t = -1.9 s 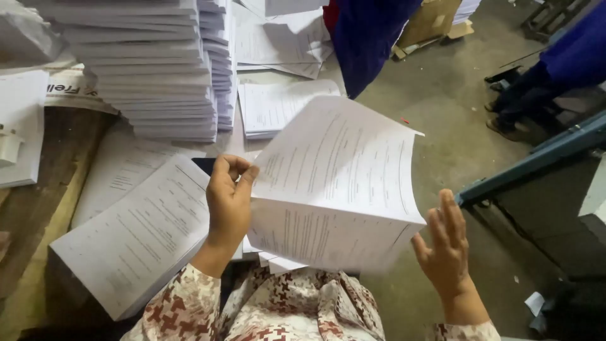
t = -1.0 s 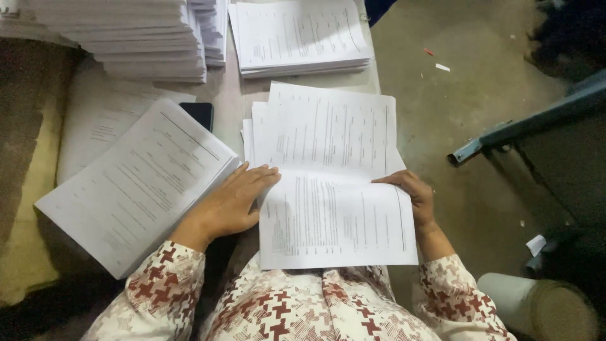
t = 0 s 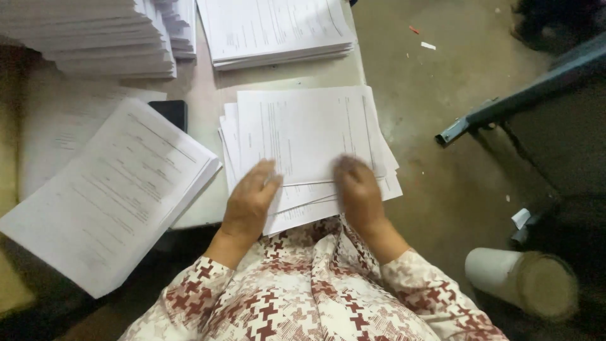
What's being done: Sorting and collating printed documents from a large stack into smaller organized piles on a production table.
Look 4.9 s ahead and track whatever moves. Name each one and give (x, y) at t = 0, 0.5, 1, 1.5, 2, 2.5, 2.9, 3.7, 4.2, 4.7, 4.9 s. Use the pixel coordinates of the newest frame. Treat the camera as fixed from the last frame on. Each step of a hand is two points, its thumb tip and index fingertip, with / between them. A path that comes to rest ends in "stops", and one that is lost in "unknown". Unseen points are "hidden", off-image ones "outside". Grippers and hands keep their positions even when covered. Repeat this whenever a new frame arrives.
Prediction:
thin stack of folded printed sheets: (308, 166) (308, 166) (307, 164) (329, 191) (339, 108) (311, 130) (318, 144) (310, 138) stops
left hand: (274, 189)/(279, 179) (249, 201)/(254, 197) (255, 206)/(251, 187) (245, 197)/(248, 204) (240, 154)/(231, 134) (258, 154)/(234, 135) (269, 159)/(237, 136) (277, 183)/(238, 153) (282, 199)/(285, 191) (254, 213)/(265, 199) (245, 216)/(254, 200)
right hand: (333, 174)/(338, 166) (367, 194)/(364, 185) (371, 162)/(383, 159) (401, 208)/(392, 185) (397, 157)/(404, 152) (354, 143)/(368, 131) (347, 152)/(365, 130) (349, 148)/(400, 111) (284, 205)/(284, 185) (335, 204)/(332, 182) (357, 201)/(357, 180)

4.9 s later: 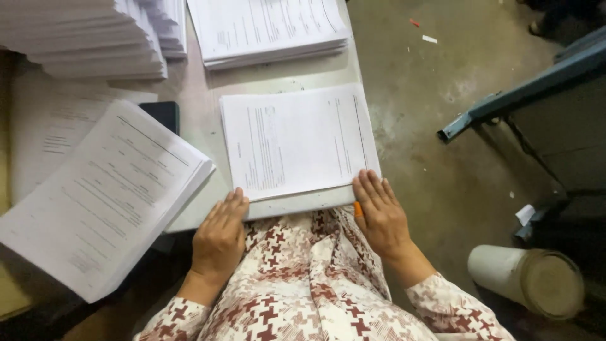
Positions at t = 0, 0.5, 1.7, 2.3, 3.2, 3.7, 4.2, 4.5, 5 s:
thin stack of folded printed sheets: (299, 142) (307, 143) (97, 207) hidden hidden hidden hidden hidden hidden
thick stack of folded printed sheets: (104, 199) (104, 199) hidden (116, 202) (259, 159) (179, 174) (120, 205) (123, 209) (101, 215)
folded printed sheet: hidden hidden hidden hidden (263, 14) (263, 14) (263, 14) (282, 27) (342, 59)
left hand: (238, 219)/(248, 202) (253, 186)/(238, 159) (84, 256)/(34, 266) (71, 245)/(79, 255) (207, 200)/(173, 182) (130, 204)/(102, 211) (79, 232)/(48, 241) (71, 235)/(8, 228) (194, 139)/(183, 112)
right hand: (354, 202)/(352, 180) (369, 150)/(375, 152) (163, 165)/(186, 143) (141, 176)/(168, 155) (285, 172)/(304, 145) (231, 167)/(242, 136) (237, 72)/(221, 72) (340, 39)/(357, 33) (396, 87)/(404, 81)

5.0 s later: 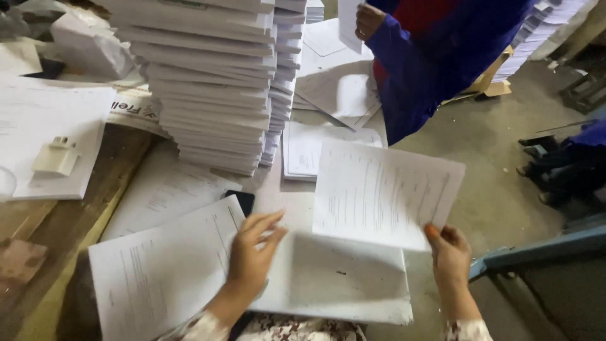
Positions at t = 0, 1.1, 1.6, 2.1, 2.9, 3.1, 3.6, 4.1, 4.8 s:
folded printed sheet: (386, 196) (366, 238) (358, 272) (352, 285) (346, 252) (345, 252) stops
folded printed sheet: hidden (346, 158) (346, 158) (346, 158) (346, 158) (346, 158) (346, 158) (335, 153) (409, 223)
left hand: (284, 232)/(283, 212) (292, 223)/(289, 220) (287, 248)/(310, 233) (303, 299)/(298, 298) (318, 302)/(324, 290) (305, 309)/(324, 291) (297, 321)/(295, 292) (292, 326)/(290, 313) (321, 241)/(319, 216)
right hand: (429, 228)/(435, 225) (443, 283)/(478, 272) (414, 291)/(407, 281) (416, 308)/(406, 291) (359, 288)/(364, 284) (329, 324)/(335, 294) (421, 295)/(420, 284) (378, 176)/(387, 180) (449, 269)/(458, 271)

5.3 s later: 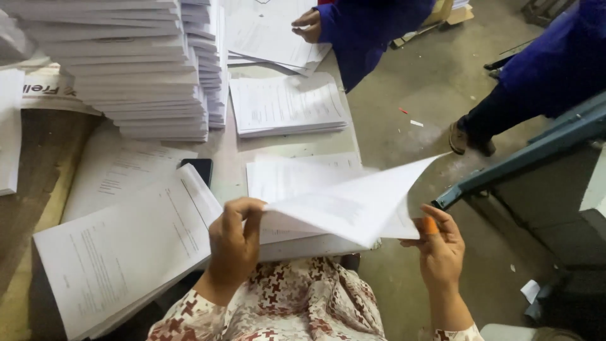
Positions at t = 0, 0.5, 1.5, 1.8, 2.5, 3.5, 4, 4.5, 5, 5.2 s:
folded printed sheet: (346, 204) (323, 197) (324, 226) (317, 213) (311, 197) (314, 207) stops
folded printed sheet: (287, 104) (287, 104) (287, 104) (287, 104) (287, 104) (287, 104) (279, 83) (300, 154) (351, 177) (361, 177)
left hand: (260, 211)/(255, 208) (246, 176)/(243, 176) (272, 241)/(275, 236) (265, 240)/(261, 235) (284, 242)/(288, 235) (252, 269)/(262, 244) (279, 272)/(270, 242) (268, 185)/(256, 163) (265, 208)/(256, 188) (269, 209)/(265, 193)
right hand: (428, 221)/(424, 210) (406, 230)/(415, 224) (373, 235)/(367, 226) (375, 231)/(371, 226) (336, 232)/(341, 224) (352, 133)/(359, 129) (358, 120)/(361, 114) (402, 186)/(409, 183) (405, 211)/(414, 207) (405, 212)/(413, 208)

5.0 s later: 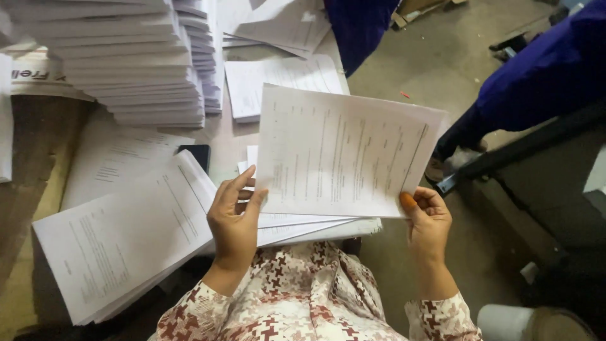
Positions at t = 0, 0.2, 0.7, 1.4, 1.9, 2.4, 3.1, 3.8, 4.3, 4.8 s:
folded printed sheet: (346, 152) (349, 155) (337, 165) (308, 206) (312, 210) (309, 181) (306, 187) stops
folded printed sheet: (275, 76) (275, 76) (275, 76) (275, 76) (275, 76) (275, 76) (275, 76) (275, 76) (283, 83) (337, 97)
left hand: (262, 191)/(253, 170) (266, 192)/(262, 175) (244, 179)/(239, 185) (242, 188)/(244, 173) (257, 258)/(269, 226) (278, 227)/(260, 217) (287, 243)/(293, 232) (268, 242)/(265, 237) (292, 262)/(268, 221) (262, 168)/(246, 142)
right hand: (405, 193)/(414, 189) (405, 195)/(413, 190) (437, 202)/(430, 188) (366, 215)/(357, 209) (378, 215)/(366, 209) (368, 195)/(370, 194) (296, 250)/(297, 233) (398, 190)/(395, 187) (337, 102)/(347, 96) (396, 145)/(402, 137)

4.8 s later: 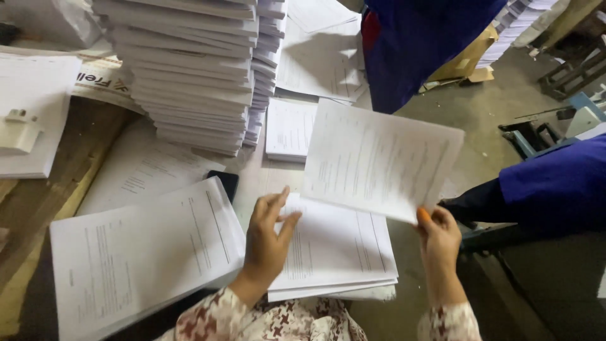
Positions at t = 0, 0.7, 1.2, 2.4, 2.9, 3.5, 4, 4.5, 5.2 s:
folded printed sheet: (381, 161) (390, 233) (369, 253) (330, 238) (340, 237) (338, 234) (325, 223) stops
folded printed sheet: (289, 128) (289, 128) (289, 128) (289, 128) (289, 128) (289, 128) (289, 128) (354, 130) (403, 248)
left hand: (297, 215)/(286, 187) (301, 254)/(294, 254) (284, 216)/(278, 221) (289, 271)/(259, 237) (279, 276)/(292, 253) (264, 296)/(277, 277) (266, 282)/(272, 261) (278, 259)/(289, 240) (298, 239)/(298, 240)
right hand: (421, 213)/(427, 207) (434, 278)/(444, 275) (446, 285)/(495, 274) (373, 255)/(385, 248) (354, 268)/(359, 257) (378, 285)/(380, 273) (376, 152)/(389, 155) (399, 178)/(405, 177) (429, 282)/(437, 273)

